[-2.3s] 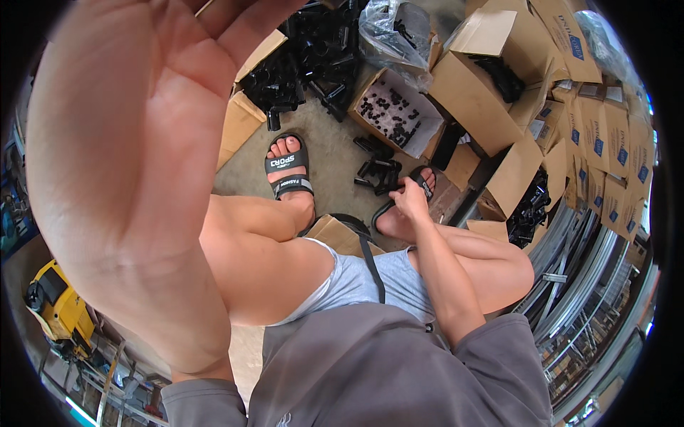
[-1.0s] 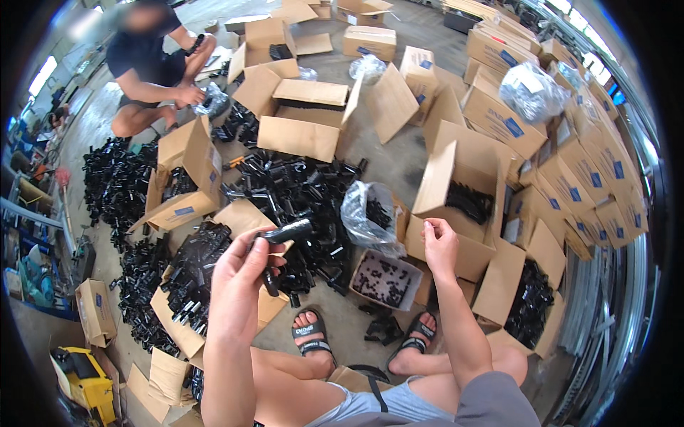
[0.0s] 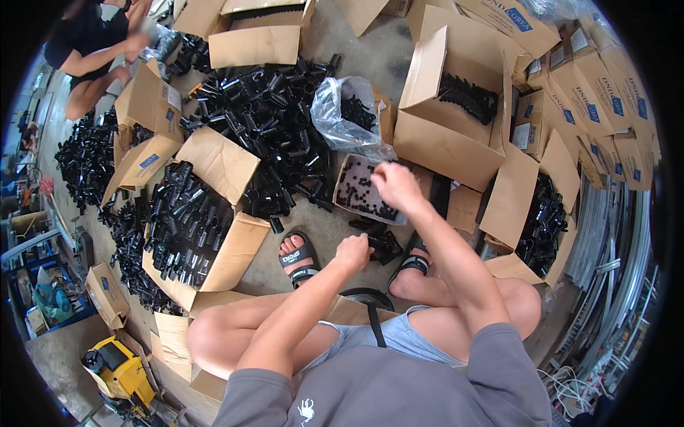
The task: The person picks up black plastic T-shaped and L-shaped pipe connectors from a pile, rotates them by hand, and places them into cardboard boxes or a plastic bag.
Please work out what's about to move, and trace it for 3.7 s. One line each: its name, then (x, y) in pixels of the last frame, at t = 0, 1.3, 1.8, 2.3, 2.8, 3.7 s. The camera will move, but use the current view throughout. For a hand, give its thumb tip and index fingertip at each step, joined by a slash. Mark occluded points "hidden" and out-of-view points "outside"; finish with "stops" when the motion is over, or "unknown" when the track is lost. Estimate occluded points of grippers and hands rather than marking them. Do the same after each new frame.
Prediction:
stack of black connector halves: hidden hidden outside hidden hidden (303, 15)
open cardboard box with folded flap: (260, 29) (260, 29) (272, 16) (266, 28) stops
left hand: (371, 253)/(363, 246) (281, 15)/(283, 19) outside (313, 3)/outside (304, 6)/outside (313, 13)/(305, 3)
right hand: (375, 177)/(379, 173) (357, 91)/(386, 63) stops

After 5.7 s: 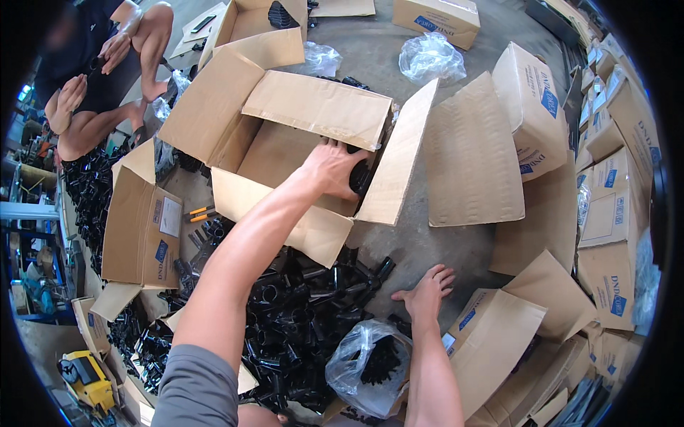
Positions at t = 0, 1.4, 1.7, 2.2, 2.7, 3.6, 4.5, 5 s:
stack of black connector halves: (361, 174) outside outside outside (304, 417) stops
right hand: (397, 296)/(445, 265) outside (318, 423)/(320, 418) outside outside outside unknown

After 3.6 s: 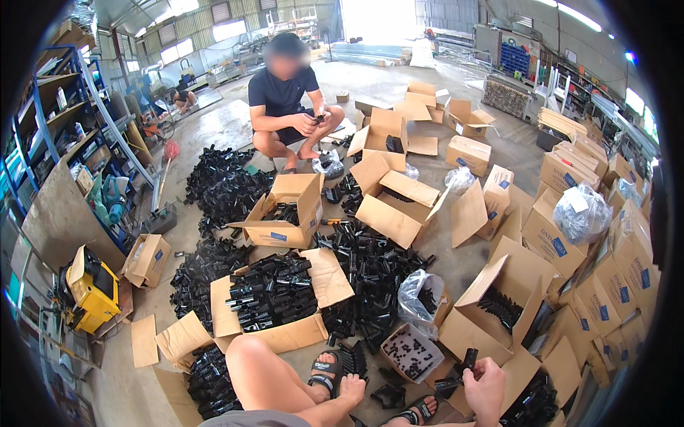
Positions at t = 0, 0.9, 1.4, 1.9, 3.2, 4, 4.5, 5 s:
black angled pipe connector: (464, 370) (453, 325) (440, 344) (438, 346) (428, 329) (429, 334) (371, 265) (368, 278)
single black connector half: hidden (438, 317) (427, 341) (430, 344) (423, 323) (424, 329) (366, 267) (365, 277)
left hand: (363, 387)/(360, 385) (436, 332)/(434, 310) (429, 349)/(431, 330) (423, 354)/(431, 336) (425, 318)/(434, 300) (427, 324)/(435, 314) (364, 257)/(367, 247) (366, 284)/(367, 268)
right hand: (469, 371)/(476, 371) (449, 328)/(449, 313) (436, 338)/(438, 329) (435, 338)/(438, 329) (442, 337)/(443, 330) (445, 337)/(449, 328) (459, 313)/(455, 312) (423, 290)/(424, 292)

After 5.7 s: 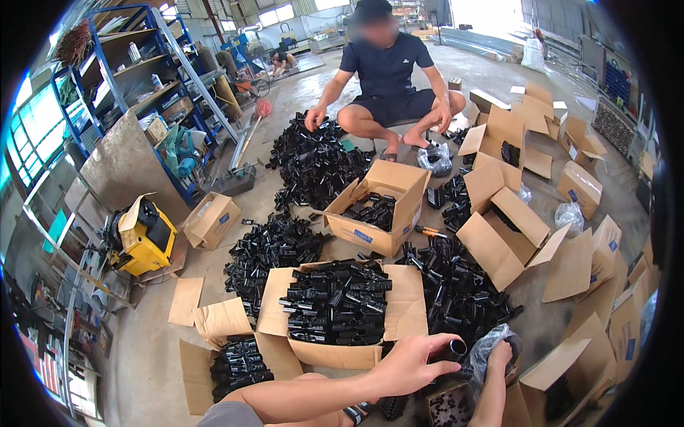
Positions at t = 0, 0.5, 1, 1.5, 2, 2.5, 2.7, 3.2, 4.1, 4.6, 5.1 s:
black angled pipe connector: (454, 355) (466, 359) (458, 355) (451, 353) (450, 361) (458, 367) (462, 377) (471, 388) (471, 399) (467, 395) (472, 400)
single black connector half: (452, 354) (463, 355) (454, 351) (447, 349) (446, 360) (454, 366) (458, 377) (467, 387) (467, 398) (463, 393) (468, 400)
small black bolt: hidden (521, 353) (465, 397) (423, 412) (455, 398) (462, 401) (465, 395) hidden hidden hidden hidden
left hand: (457, 366)/(461, 342) (460, 367)/(464, 341) (458, 354)/(462, 338) (451, 347)/(454, 337) (443, 341)/(450, 342) (449, 350)/(458, 348) (458, 363)/(466, 352) (467, 394)/(482, 362) (462, 412)/(485, 379) (453, 412)/(477, 391) (471, 384)/(471, 386)
right hand: (500, 343)/(497, 346) (524, 356)/(528, 356) (466, 405)/(470, 389) (428, 414)/(430, 404) (454, 407)/(462, 393) (458, 407)/(467, 399) (462, 401)/(471, 393) (473, 403)/(476, 394) (473, 411)/(472, 403) (473, 411)/(467, 403) (473, 403)/(471, 396)

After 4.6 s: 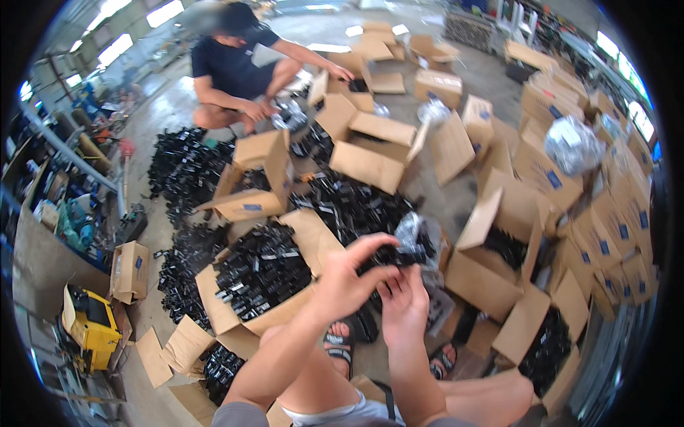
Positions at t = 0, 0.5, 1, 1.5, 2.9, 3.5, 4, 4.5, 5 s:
black angled pipe connector: (395, 257) (411, 266) (407, 263) (399, 264) (370, 257) (361, 240) (261, 207) (245, 206) (327, 203)
single black connector half: (391, 257) (408, 268) (404, 265) (396, 267) (367, 257) (359, 240) (258, 209) (242, 207) (323, 204)
left hand: (392, 273)/(396, 245) (397, 252)/(404, 258) (397, 253)/(402, 257) (393, 250)/(397, 251) (364, 236)/(360, 235) (359, 227)/(355, 227) (244, 205)/(245, 206) (226, 206)/(225, 207) (304, 194)/(307, 194)
right hand: (416, 270)/(405, 267) (413, 267)/(408, 264) (403, 264)/(403, 260) (408, 255)/(416, 240) (417, 309)/(422, 304) (412, 308)/(417, 304) (415, 311)/(418, 306) (423, 290)/(421, 287) (460, 287)/(458, 282)

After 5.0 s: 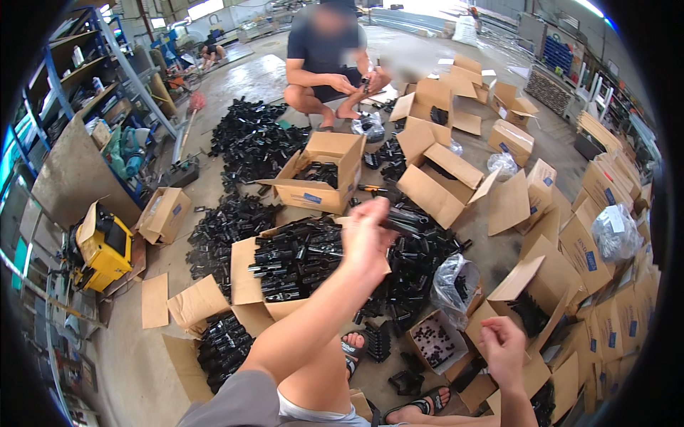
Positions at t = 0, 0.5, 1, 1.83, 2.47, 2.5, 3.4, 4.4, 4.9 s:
black angled pipe connector: (392, 218) (471, 282) (472, 290) (467, 287) (468, 289) (468, 289) (466, 283) (460, 306) (461, 307)
single black connector half: (389, 218) (468, 282) (471, 288) (465, 285) (466, 287) (466, 287) (465, 280) (458, 304) (459, 305)
small black nut: hidden (500, 299) (475, 291) hidden hidden hidden hidden hidden hidden
left hand: (375, 202)/(376, 204) (469, 276)/(465, 272) (466, 284)/(462, 277) (470, 284)/(463, 275) (471, 286)/(465, 276) (470, 285)/(464, 276) (466, 283)/(461, 272) (461, 302)/(466, 287) (461, 308)/(466, 289)
right hand: (483, 328)/(482, 323) (501, 301)/(505, 294) (478, 298)/(479, 292) (479, 288)/(472, 292) (479, 289)/(473, 289) (477, 289)/(472, 289) (472, 291)/(471, 286) (461, 324)/(465, 310) (462, 327)/(467, 310)

